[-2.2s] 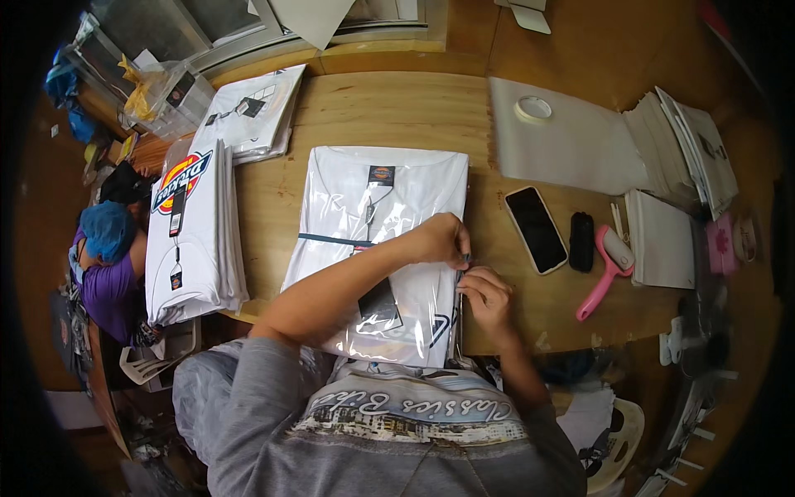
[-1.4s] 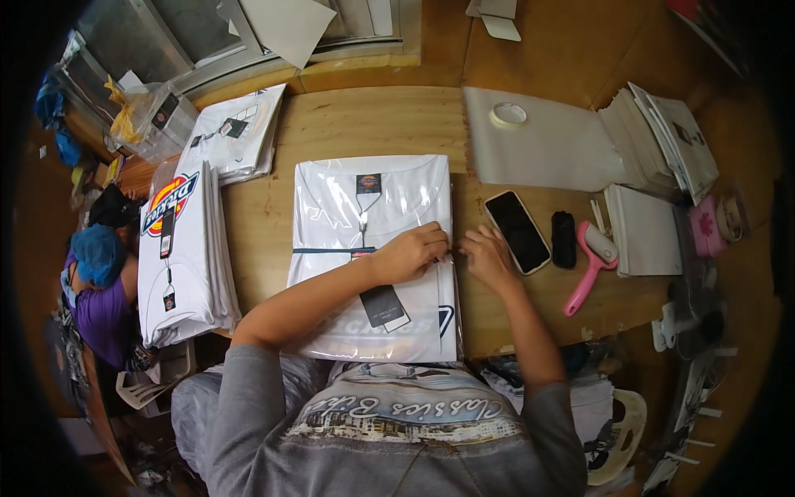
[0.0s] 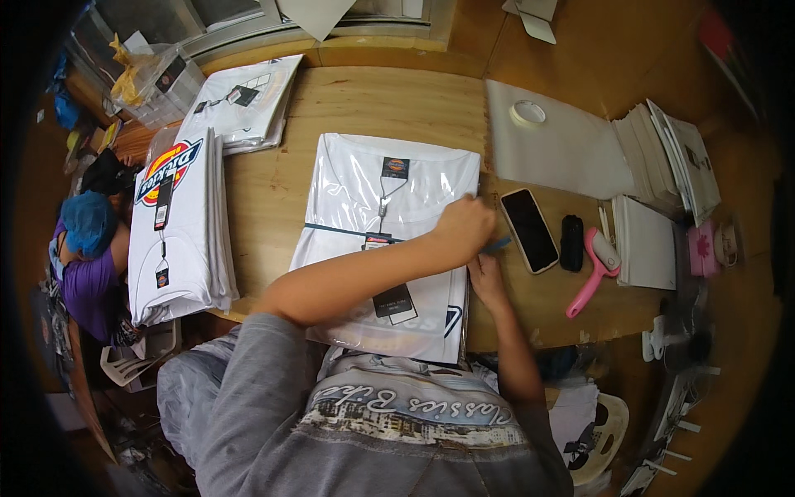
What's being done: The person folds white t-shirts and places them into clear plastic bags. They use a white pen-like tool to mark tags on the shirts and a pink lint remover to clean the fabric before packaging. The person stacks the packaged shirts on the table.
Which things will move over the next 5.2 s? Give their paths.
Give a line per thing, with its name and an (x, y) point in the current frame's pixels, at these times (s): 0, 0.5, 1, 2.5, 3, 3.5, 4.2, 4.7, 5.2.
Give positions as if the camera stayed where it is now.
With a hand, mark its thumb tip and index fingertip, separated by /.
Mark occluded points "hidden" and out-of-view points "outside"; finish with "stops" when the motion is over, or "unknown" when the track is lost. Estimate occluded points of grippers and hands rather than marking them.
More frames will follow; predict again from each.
bundle of bagged white t-shirts: (388, 242) (388, 242) (388, 242) (388, 242) (388, 242) (382, 234) (447, 263) outside outside
blue tie strip: (369, 236) (370, 232) (373, 234) (372, 234) (372, 235) (380, 224) (421, 257) outside outside
left hand: (483, 240)/(476, 228) (473, 237)/(465, 235) (463, 224)/(456, 227) (466, 261)/(475, 256) (437, 268)/(448, 263) (302, 211)/(290, 197) (325, 175)/(318, 135) outside unknown
right hand: (465, 252)/(468, 258) (502, 231)/(496, 237) (517, 209)/(508, 223) (474, 243)/(472, 232) (467, 241)/(470, 239) (425, 228)/(443, 210) (483, 325)/(528, 278) outside outside

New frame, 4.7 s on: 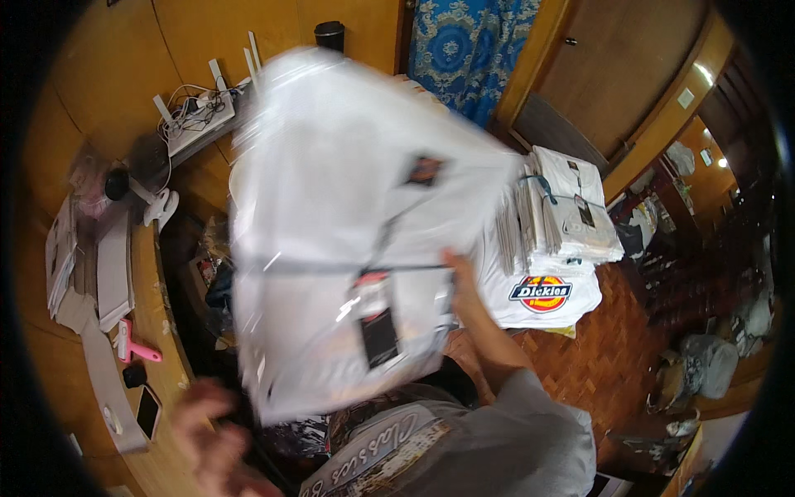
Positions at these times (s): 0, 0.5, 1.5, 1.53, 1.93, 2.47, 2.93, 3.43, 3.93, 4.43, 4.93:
bundle of bagged white t-shirts: (358, 242) (595, 183) (583, 193) (579, 196) (582, 194) hidden hidden hidden hidden hidden hidden
blue tie strip: (354, 268) (603, 174) (579, 169) (575, 170) (588, 198) hidden hidden hidden hidden hidden hidden
left hand: (276, 496)/(222, 422) (487, 455)/(650, 375) (460, 320)/(452, 261) (456, 322)/(449, 263) (390, 353)/(370, 329) (373, 441)/(354, 441) outside outside outside unknown
right hand: (438, 252)/(428, 246) (613, 216)/(604, 214) (560, 182)/(567, 177) (560, 183)/(566, 177) (532, 165)/(533, 158) (399, 250)/(401, 233) (375, 265)/(370, 253) outside outside outside (219, 471)/(212, 469)

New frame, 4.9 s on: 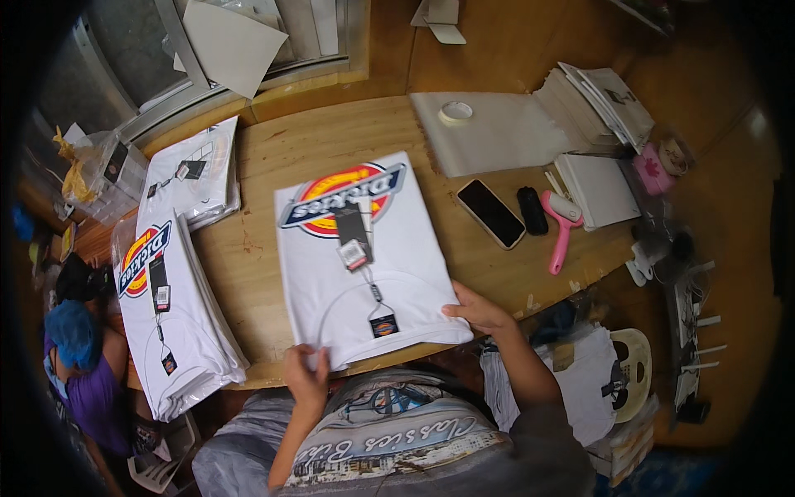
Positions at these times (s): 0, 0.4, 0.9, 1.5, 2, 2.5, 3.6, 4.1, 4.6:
folded white logo t-shirt with tags: (364, 258) (375, 267) stops
translucent white paper sheet: (599, 189) (599, 189) (597, 190) (598, 185) (380, 164) (354, 178) (349, 178) (345, 164) (363, 199)
black smartphone in pale case: (491, 212) (491, 212) (491, 212) (491, 212) (491, 212) (491, 212) (369, 228) (377, 256) (377, 256)
left hand: (320, 352)/(307, 353) (344, 315)/(329, 310) (380, 267)/(344, 230) (379, 258)/(358, 247) (389, 272)/(383, 263) (360, 244)/(351, 237) (339, 264)/(333, 234) (349, 201)/(348, 190) (323, 198)/(336, 194)
right hand: (439, 313)/(428, 283) (569, 211)/(566, 207) (571, 193)/(577, 195) (577, 177)/(580, 177) (384, 240)/(375, 233) (385, 260)/(376, 255) (393, 251)/(373, 205) (371, 199)/(360, 188) (432, 177)/(413, 176)

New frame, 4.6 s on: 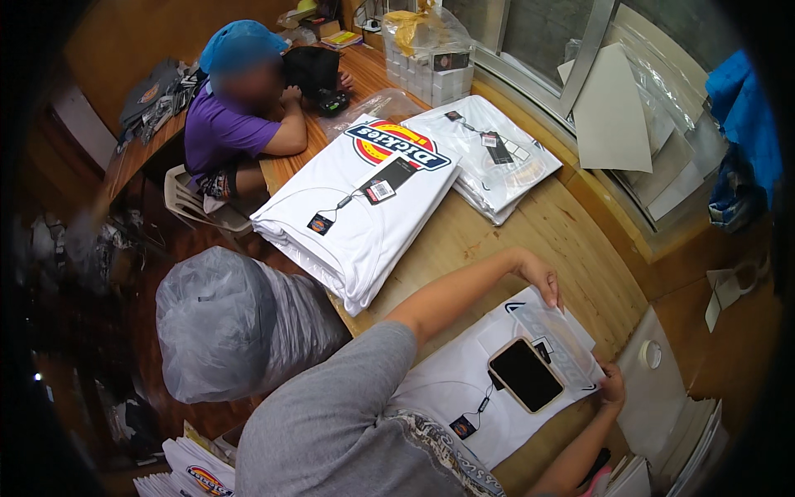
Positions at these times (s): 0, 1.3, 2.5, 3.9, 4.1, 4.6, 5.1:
translucent white paper sheet: (559, 338) (543, 339) stops
clear plastic bag: hidden (645, 390) (647, 390) (596, 353) (608, 334) (588, 317) (623, 274)
left hand: (546, 303)/(550, 308) (464, 321)/(468, 297) (415, 336)/(424, 295) (627, 208)/(641, 213) (594, 224)/(648, 219) (608, 135)/(660, 135) (542, 251)/(543, 252)
right hand: (596, 379)/(589, 361) (539, 409)/(553, 399) (619, 388)/(617, 392) (653, 380)/(666, 356) (675, 370)/(669, 342) (676, 345)/(660, 329) (618, 344)/(620, 346)

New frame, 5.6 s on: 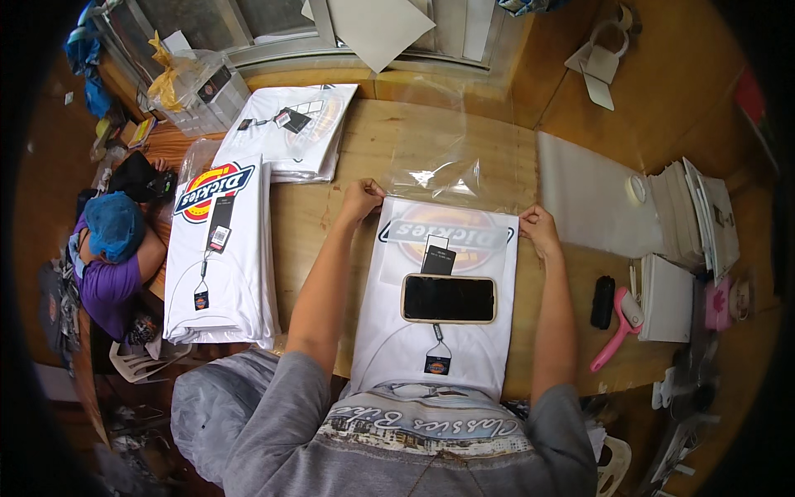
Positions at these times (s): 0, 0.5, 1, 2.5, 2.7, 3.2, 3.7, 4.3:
folded white logo t-shirt with tags: (441, 296) (441, 296) (441, 296) (415, 282) (423, 306) (456, 260) (465, 186) (451, 230)
translucent white paper sheet: (448, 234) (448, 234) (448, 234) (376, 259) (362, 308) (403, 305) (456, 154) (451, 177)
black smartphone in pale case: (448, 298) (449, 299) (548, 295) (575, 306) stops
clear plastic bag: (450, 155) (449, 202) (446, 211) (422, 287) (429, 308) (460, 268) (466, 196) (449, 234)
left hand: (380, 199)/(382, 195) (369, 269)/(370, 262) (375, 260)/(371, 258) (461, 390)/(476, 385) (464, 265)/(469, 242) (472, 146)/(473, 135) (389, 231)/(403, 227) (381, 303)/(369, 277)
right hand: (517, 217)/(522, 217) (484, 313)/(490, 282) (539, 319)/(557, 294) (543, 343)/(551, 329) (508, 388)/(518, 368) (576, 256)/(572, 237) (551, 257)/(548, 244) (389, 331)/(391, 321)

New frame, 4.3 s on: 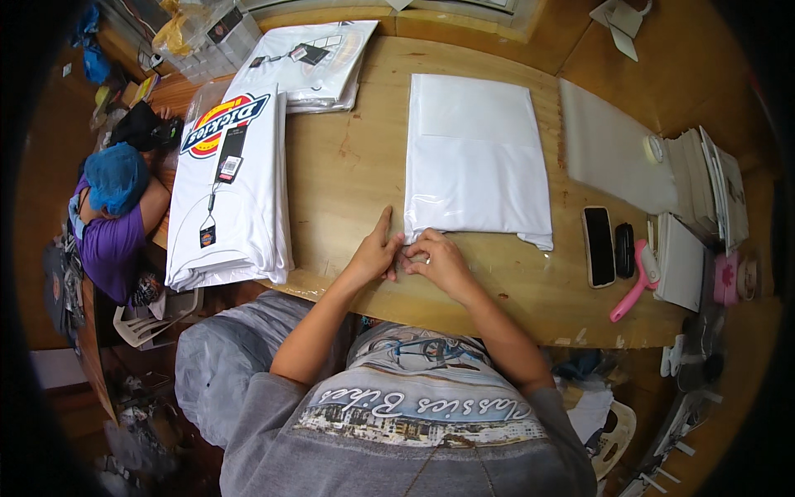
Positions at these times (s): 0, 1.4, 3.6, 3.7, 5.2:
folded white logo t-shirt with tags: (476, 159) (476, 159) (480, 172) (507, 188) (499, 239)
translucent white paper sheet: (473, 109) (473, 109) (460, 138) (461, 141) (462, 290)
clear plastic bag: (476, 164) (479, 171) (480, 172) (507, 188) (500, 239)
left hand: (403, 234)/(389, 208) (388, 264)/(399, 252) (395, 186)/(383, 175) (394, 178)/(378, 168) unknown
right hand: (411, 266)/(412, 255) (554, 277)/(544, 264) (581, 231)/(595, 214) (601, 232)/(623, 217) (534, 179)/(528, 154)

